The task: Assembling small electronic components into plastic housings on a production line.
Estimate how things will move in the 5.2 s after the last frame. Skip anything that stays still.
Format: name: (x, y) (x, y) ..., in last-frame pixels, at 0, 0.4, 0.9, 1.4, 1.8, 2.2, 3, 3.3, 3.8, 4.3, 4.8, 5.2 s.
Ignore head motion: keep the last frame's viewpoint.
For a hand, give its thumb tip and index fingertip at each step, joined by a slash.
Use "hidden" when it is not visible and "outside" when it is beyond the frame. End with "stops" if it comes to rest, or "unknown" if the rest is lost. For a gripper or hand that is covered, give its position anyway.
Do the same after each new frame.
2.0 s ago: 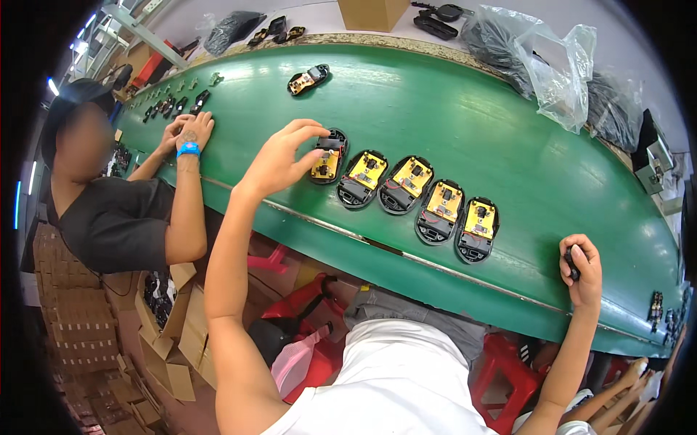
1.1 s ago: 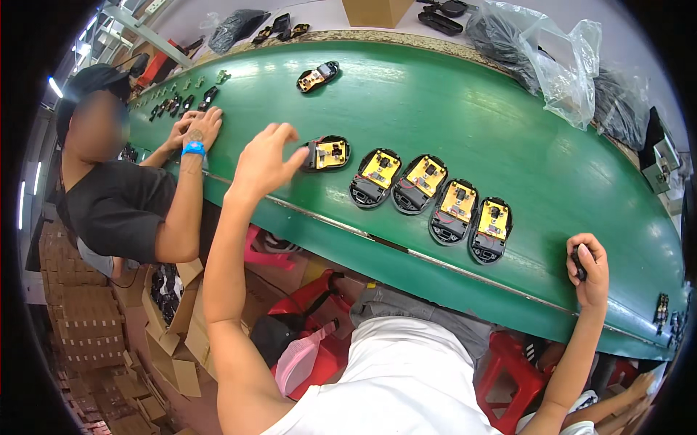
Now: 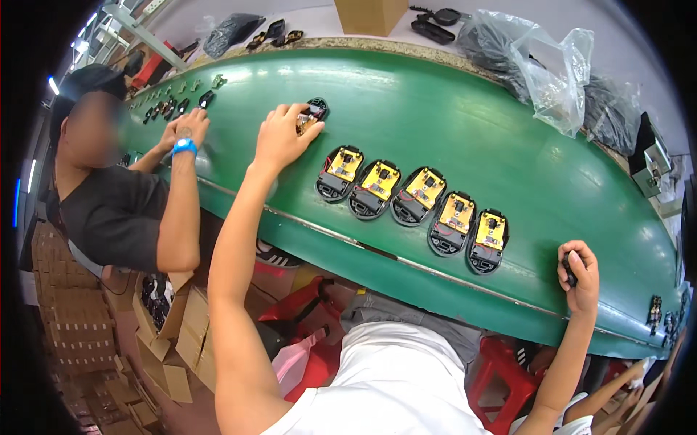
black mouse base with orange circuit board: (310, 116) (306, 156) (313, 165) stops
bunch of black scroll wheels: (570, 269) (570, 267) (558, 257) (484, 134) (452, 134) (473, 141) (481, 150) stops
black scroll wheel: hidden hidden hidden hidden hidden hidden (505, 169) (528, 209) (528, 226) (515, 229) stops
left hand: (316, 124)/(306, 109) (301, 165)/(300, 146) (376, 187)/(386, 168) (468, 103)/(498, 107) (455, 117)/(466, 118) (433, 133)/(444, 128) (450, 168)/(458, 166) (470, 212)/(483, 208) (496, 235)/(501, 223) (498, 231)/(500, 224) (500, 235)/(502, 228) (493, 227)/(508, 216)
right hand: (570, 253)/(566, 250) (572, 251)/(567, 248) (556, 237)/(548, 236) (466, 124)/(466, 110) (447, 127)/(446, 108) (463, 144)/(463, 120) (504, 174)/(505, 167) (535, 207)/(528, 199) (525, 233)/(534, 214) (514, 239)/(520, 226) stops

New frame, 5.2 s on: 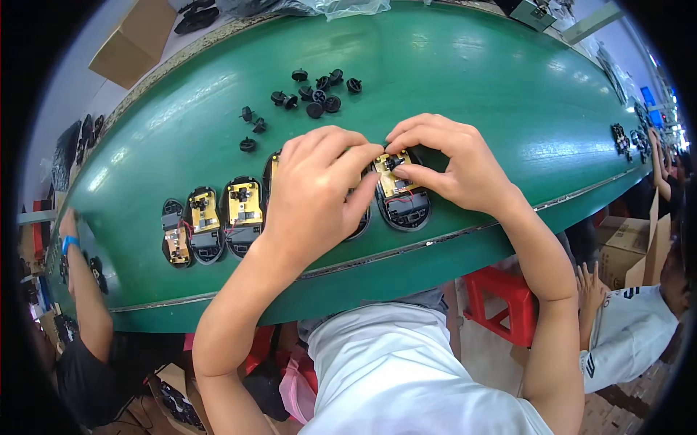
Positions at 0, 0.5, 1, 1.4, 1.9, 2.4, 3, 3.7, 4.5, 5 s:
black scroll wheel: (393, 162) (397, 161) (397, 158) (402, 159) (407, 155) (408, 170) stops
black scroll wheel: hidden hidden hidden hidden hidden (361, 84) (353, 158) (349, 175) (345, 181) (354, 177)
left hand: (366, 174)/(374, 152) (372, 172)/(373, 163) (373, 181)/(373, 172) (372, 176)/(372, 168) (379, 174)/(379, 165) (347, 178)/(355, 159) (335, 178)/(331, 157) (336, 182)/(331, 170) (334, 181)/(325, 171) (340, 179)/(334, 164)
right hand: (402, 171)/(397, 149) (402, 173)/(402, 155) (403, 176)/(396, 155) (400, 152)/(405, 143) (395, 148)/(402, 143) (379, 98)/(381, 80) (362, 170)/(348, 148) (363, 184)/(358, 170) (359, 180)/(357, 168) (371, 175)/(371, 161)

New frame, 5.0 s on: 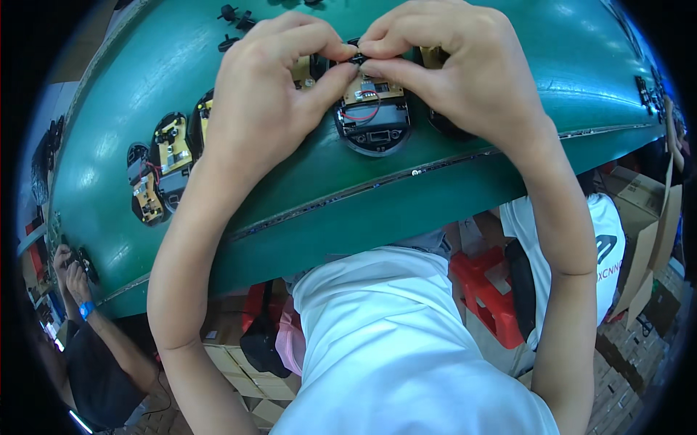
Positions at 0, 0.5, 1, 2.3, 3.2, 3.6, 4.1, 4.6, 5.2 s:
black scroll wheel: (358, 59) (372, 55) (372, 55) hidden hidden hidden hidden hidden hidden
black scroll wheel: hidden hidden hidden (327, 28) (329, 33) (329, 35) (339, 39) (325, 37) (335, 35)
left hand: (338, 70)/(329, 53) (343, 79)/(349, 34) (332, 87)/(314, 24) (311, 44)/(298, 30) (316, 45)/(306, 31) (316, 43)/(306, 30) (320, 55)/(314, 35) (309, 56)/(304, 39) (317, 63)/(313, 28)
right hand: (381, 55)/(380, 37) (414, 57)/(409, 22) (430, 1)/outside (337, 39)/(332, 9) (343, 42)/(338, 14) (355, 36)/(357, 22) (349, 35)/(356, 14) (348, 34)/(345, 17) (355, 39)/(356, 18)

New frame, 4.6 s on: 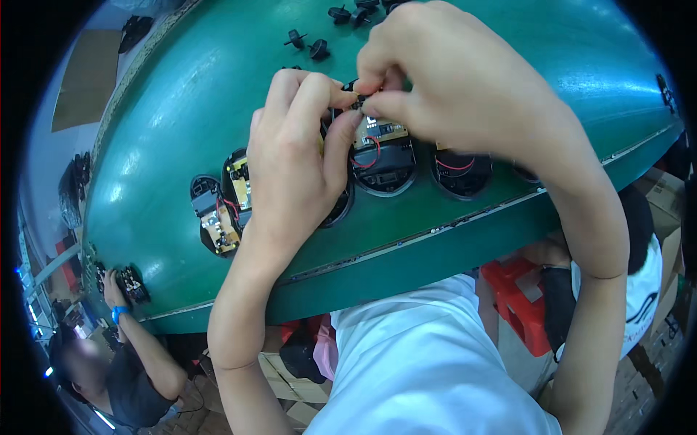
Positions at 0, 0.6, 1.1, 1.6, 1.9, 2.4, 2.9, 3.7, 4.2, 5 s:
black scroll wheel: (363, 100) (369, 113) (382, 111) (383, 96) (382, 86) (388, 85) (394, 67) hidden hidden (471, 55)
black scroll wheel: hidden hidden hidden hidden hidden hidden hidden (478, 11) (408, 143) (380, 147)
left hand: (350, 116)/(344, 102) (358, 122)/(351, 92) (358, 121)/(357, 89) (375, 95)/(366, 82) (376, 81)/(352, 85) (381, 87)/(366, 89) (367, 85)/(356, 84) (379, 226)/(356, 188) (372, 164)/(358, 136) (368, 153)/(356, 145)
right hand: (385, 99)/(379, 80) (391, 103)/(390, 80) (399, 96)/(397, 78) (417, 86)/(411, 72) (421, 80)/(425, 75) (429, 87)/(431, 88) (416, 80)/(427, 79) (481, 24)/(470, 8) (427, 143)/(411, 121) (398, 149)/(393, 131)

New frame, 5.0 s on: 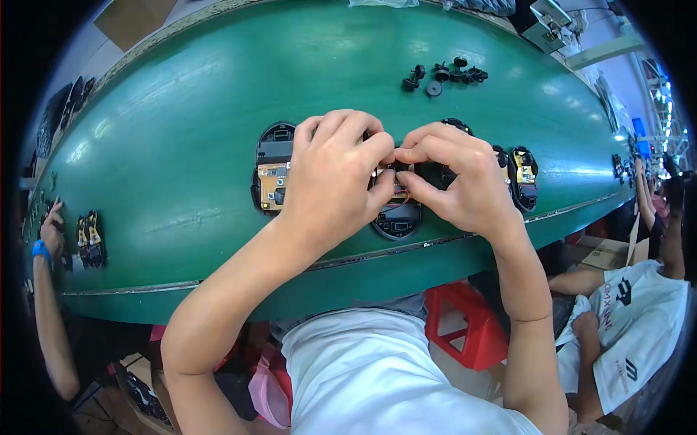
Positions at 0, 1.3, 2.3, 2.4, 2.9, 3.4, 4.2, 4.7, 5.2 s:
black mouse base with orange circuit board: (274, 169) (274, 169) (274, 169) (333, 177) (316, 174) (348, 171) stops
black scroll wheel: (399, 165) (412, 154) (430, 157) (430, 157) (430, 157) (430, 157) hidden hidden hidden
black scroll wheel: hidden hidden hidden hidden (445, 91) (375, 149) (384, 159) (389, 166) (392, 164)
left hand: (380, 171)/(377, 160) (386, 156)/(389, 145) (356, 163)/(373, 134) (351, 175)/(369, 139) (338, 166)/(341, 136) (364, 164)/(360, 140) (356, 168)/(356, 150) (357, 176)/(363, 155) (366, 172)/(372, 149)
right hand: (407, 172)/(409, 158) (424, 157)/(424, 145) (500, 124)/(496, 108) (488, 109)/(488, 95) (444, 99)/(440, 82) (385, 154)/(381, 130) (393, 171)/(390, 146) (399, 180)/(407, 164) (402, 165)/(409, 154)

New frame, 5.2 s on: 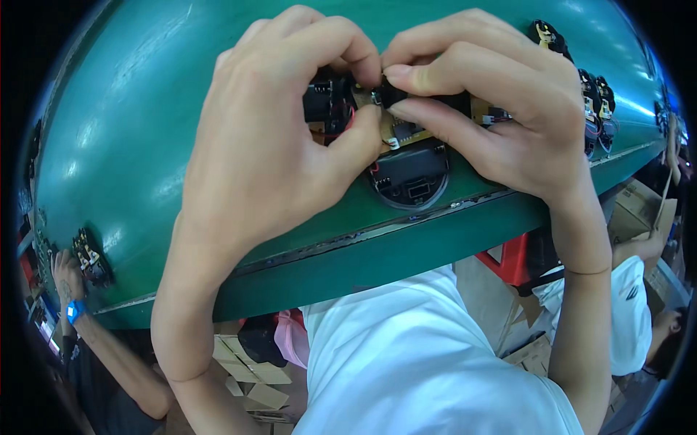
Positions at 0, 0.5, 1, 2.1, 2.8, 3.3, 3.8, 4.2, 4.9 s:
black scroll wheel: (391, 95) (399, 104) (402, 101) (399, 97) (412, 105) (415, 101) (415, 100) (406, 100) (410, 105)
left hand: (352, 109)/(355, 73) (353, 114)/(358, 81) (349, 114)/(351, 85) (360, 115)/(363, 93) (353, 119)/(356, 97) (357, 113)/(362, 94) (359, 120)/(363, 92) (355, 117)/(366, 84) (348, 123)/(360, 95)
right hand: (409, 96)/(419, 78) (429, 106)/(441, 94) (447, 116)/(445, 100) (430, 116)/(422, 88) (444, 116)/(450, 81) (445, 111)/(452, 79) (468, 124)/(451, 76) (432, 125)/(422, 72) (439, 125)/(434, 79)

